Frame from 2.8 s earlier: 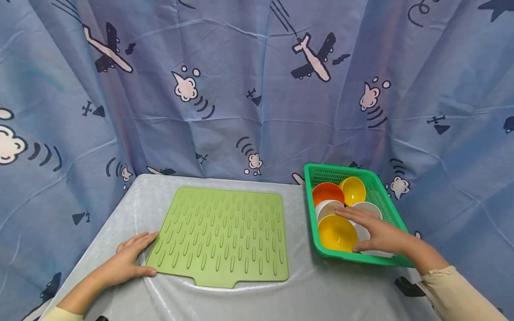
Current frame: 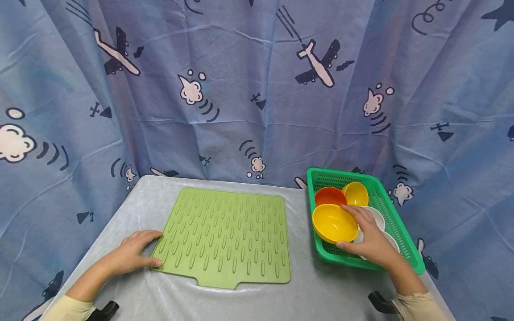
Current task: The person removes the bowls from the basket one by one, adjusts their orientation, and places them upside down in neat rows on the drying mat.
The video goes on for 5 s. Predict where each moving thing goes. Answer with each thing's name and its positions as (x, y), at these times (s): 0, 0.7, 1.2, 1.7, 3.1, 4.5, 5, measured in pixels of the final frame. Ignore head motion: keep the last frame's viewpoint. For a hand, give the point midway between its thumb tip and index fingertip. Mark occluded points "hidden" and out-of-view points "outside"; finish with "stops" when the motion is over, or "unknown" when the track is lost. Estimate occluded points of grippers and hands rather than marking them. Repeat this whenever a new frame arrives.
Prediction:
yellow plastic bowl: (335, 224) (320, 227) (293, 233) (277, 242) (263, 253) (255, 242) (258, 247)
left hand: (173, 246) (192, 225) (218, 227) (239, 236) (255, 252) (253, 247) (255, 251)
right hand: (346, 224) (331, 228) (305, 234) (289, 242) (277, 254) (280, 240) (277, 246)

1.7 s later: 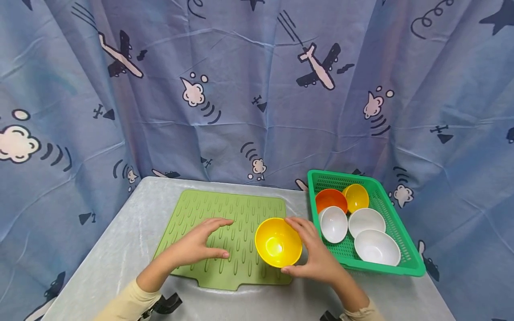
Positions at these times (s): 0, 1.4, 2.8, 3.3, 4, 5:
yellow plastic bowl: (279, 243) (264, 254) (256, 243) (259, 247) (258, 245) (231, 221)
left hand: (240, 237) (257, 253) (254, 248) (257, 251) (252, 243) (226, 219)
right hand: (291, 243) (278, 255) (282, 241) (279, 247) (280, 244) (251, 223)

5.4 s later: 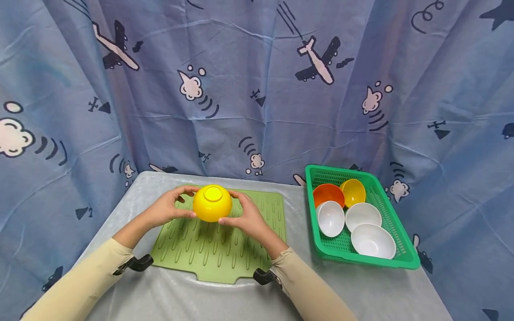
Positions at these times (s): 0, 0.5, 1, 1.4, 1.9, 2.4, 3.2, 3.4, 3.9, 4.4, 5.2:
yellow plastic bowl: (212, 203) (201, 193) (194, 194) stops
left hand: (208, 202) (198, 193) (193, 193) (192, 196) (191, 197) (197, 187) (204, 189) stops
right hand: (231, 205) (219, 193) (213, 194) (211, 195) (211, 197) (211, 197) (212, 196) (212, 194) (219, 183) (255, 177) (328, 191)

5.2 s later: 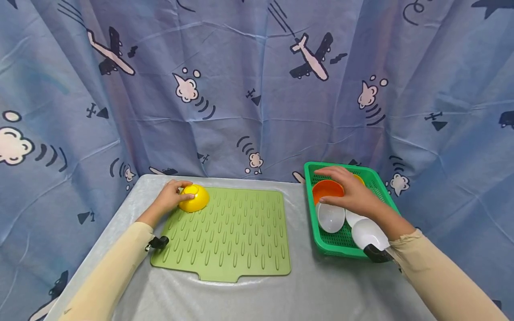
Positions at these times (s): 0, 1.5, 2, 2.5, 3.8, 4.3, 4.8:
white plastic bowl: (331, 216) (331, 213) (330, 212) (331, 208) (334, 189) (310, 208) (282, 226)
right hand: (325, 187) (338, 211) (338, 212) (340, 207) (343, 187) (319, 208) (291, 226)

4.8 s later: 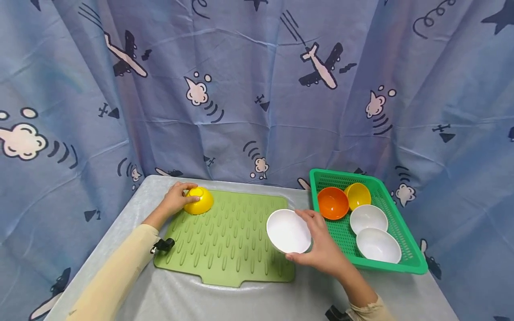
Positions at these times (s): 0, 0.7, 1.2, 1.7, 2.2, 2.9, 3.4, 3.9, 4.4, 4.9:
white plastic bowl: (288, 232) (274, 246) (272, 245) (271, 245) (269, 248) (265, 251) (259, 239) (260, 244) (261, 241) (261, 239)
left hand: (207, 192) (207, 190) (230, 202) (250, 234) (259, 245) (260, 249) (256, 241) (260, 248) (256, 244) (255, 241)
right hand: (297, 232) (283, 246) unknown

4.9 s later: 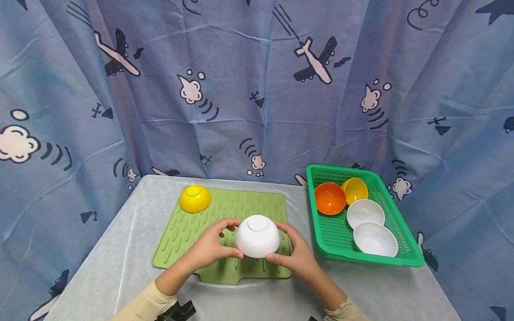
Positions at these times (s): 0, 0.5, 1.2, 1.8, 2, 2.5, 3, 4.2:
white plastic bowl: (258, 236) (255, 234) (239, 201) (235, 194) (234, 196) (233, 195) (233, 199) (231, 200)
left hand: (252, 238) (250, 235) (237, 202) (235, 196) (235, 198) (234, 197) (232, 200) (243, 192)
right hand: (278, 238) (274, 236) (257, 204) (252, 195) (251, 197) (250, 198) stops

